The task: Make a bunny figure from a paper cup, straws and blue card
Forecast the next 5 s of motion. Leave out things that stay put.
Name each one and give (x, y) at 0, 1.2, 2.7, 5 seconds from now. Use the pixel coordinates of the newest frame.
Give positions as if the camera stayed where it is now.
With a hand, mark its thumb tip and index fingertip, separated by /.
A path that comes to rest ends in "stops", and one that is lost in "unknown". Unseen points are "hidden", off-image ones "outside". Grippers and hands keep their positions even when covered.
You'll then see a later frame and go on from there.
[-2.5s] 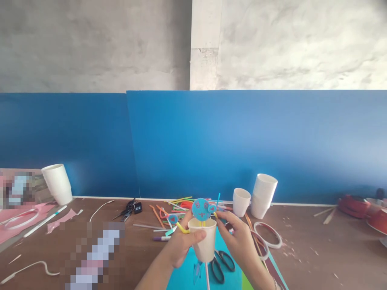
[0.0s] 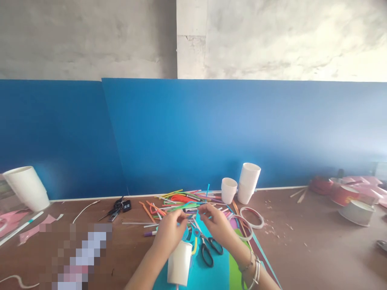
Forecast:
left hand: (184, 219)/(187, 220) (175, 220)/(176, 223) (181, 230)/(184, 232) unknown

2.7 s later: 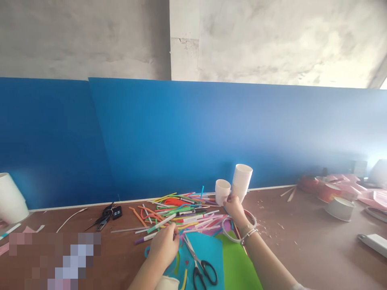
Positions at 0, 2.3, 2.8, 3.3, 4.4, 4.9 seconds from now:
thin white tape roll: (233, 230) (233, 230) (232, 231) (230, 207) (190, 215) (191, 215)
light blue glue stick: hidden (208, 212) (198, 228) stops
right hand: (223, 199)/(224, 197) (225, 203)/(218, 204) (221, 219)/(214, 214) (224, 211)/(222, 214) (188, 220)/(186, 226) (188, 221)/(186, 228)

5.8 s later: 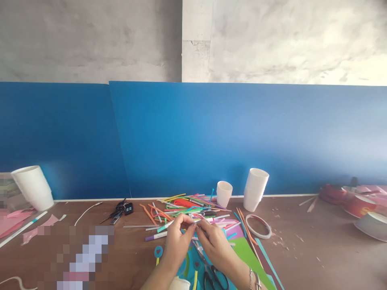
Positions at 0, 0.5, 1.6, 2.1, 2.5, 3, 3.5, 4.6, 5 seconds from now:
thin white tape roll: (201, 222) (203, 223) (241, 233) (246, 238) stops
small blue card ear piece: (195, 222) (196, 226) (186, 215) (191, 218) (191, 216) (194, 217) (196, 219) stops
right hand: (197, 227)/(199, 238) (201, 227)/(200, 239) (236, 230)/(232, 234) (197, 226)/(200, 233) (197, 225)/(200, 231) (197, 223)/(200, 230) (196, 223)/(200, 230) (198, 224)/(199, 236) (198, 224)/(200, 236)

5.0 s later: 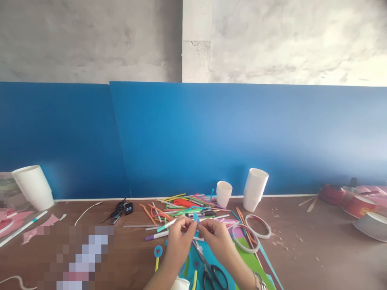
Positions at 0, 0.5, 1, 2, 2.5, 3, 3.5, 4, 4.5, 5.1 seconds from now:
light blue glue stick: hidden hidden hidden hidden hidden hidden (205, 230) (205, 216) (190, 244) (196, 233)
small blue card ear piece: (197, 219) (197, 219) (197, 219) (197, 219) (197, 219) (197, 219) (185, 212) (186, 212) (185, 210) (176, 205)
left hand: (196, 221)/(196, 230) (197, 220)/(197, 232) (198, 220)/(197, 232) (198, 220)/(198, 230) (198, 220)/(198, 231) (198, 221)/(199, 231) (188, 214)/(186, 220) (189, 214)/(186, 221) (184, 210)/(186, 216) (178, 204)/(179, 212)
right hand: (198, 224)/(200, 236) (198, 225)/(199, 237) (198, 225)/(199, 236) (198, 225)/(198, 237) (198, 223)/(199, 236) (199, 225)/(199, 236) (214, 241)/(209, 240) (207, 221)/(204, 217) (186, 240)/(186, 248) (192, 231)/(190, 226)

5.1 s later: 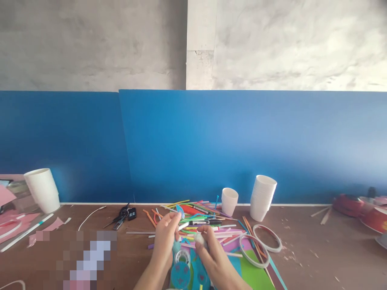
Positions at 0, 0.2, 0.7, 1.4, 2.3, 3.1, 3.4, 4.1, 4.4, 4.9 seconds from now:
paper cup figure with blue face and straw arms: (180, 288) (180, 288) (180, 288) (180, 288) (180, 288) outside outside outside stops
light blue glue stick: (201, 242) (204, 238) (207, 235) (189, 258) (223, 229) (234, 237) stops
small blue card ear piece: (180, 212) (192, 218) (182, 211) (175, 216) (185, 224) (189, 242) stops
left hand: (182, 210)/(183, 219) (193, 221)/(192, 228) (185, 215)/(185, 221) (179, 215)/(180, 223) (185, 226)/(182, 232) (175, 270)/(175, 249) (177, 273)/(177, 252) (182, 260)/(181, 241) stops
right hand: (197, 240)/(195, 235) (198, 235)/(198, 233) (200, 235)/(197, 230) (193, 271)/(184, 244) (218, 227)/(215, 223) (188, 238)/(189, 239) (188, 239)/(190, 241) (184, 239)/(188, 241) (183, 240)/(188, 240) (187, 248)/(185, 234)

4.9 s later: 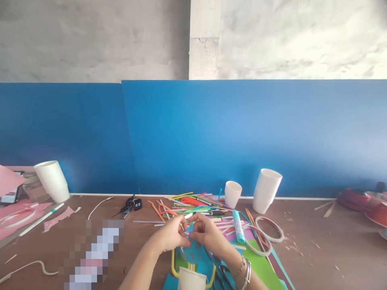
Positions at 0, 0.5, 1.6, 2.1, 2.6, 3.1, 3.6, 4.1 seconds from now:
thin white tape roll: (256, 240) (256, 240) (256, 240) (245, 225) (233, 211) (208, 209) (205, 214) (207, 219)
left hand: (187, 247)/(186, 230) (188, 240)/(186, 241) (186, 243)/(187, 234) (187, 233)/(184, 219) (203, 225)/(207, 210) (201, 222)/(201, 202) (199, 218)/(202, 216) (198, 215)/(200, 221)
right hand: (191, 237)/(189, 224) (192, 224)/(193, 222) (201, 239)/(197, 244) unknown

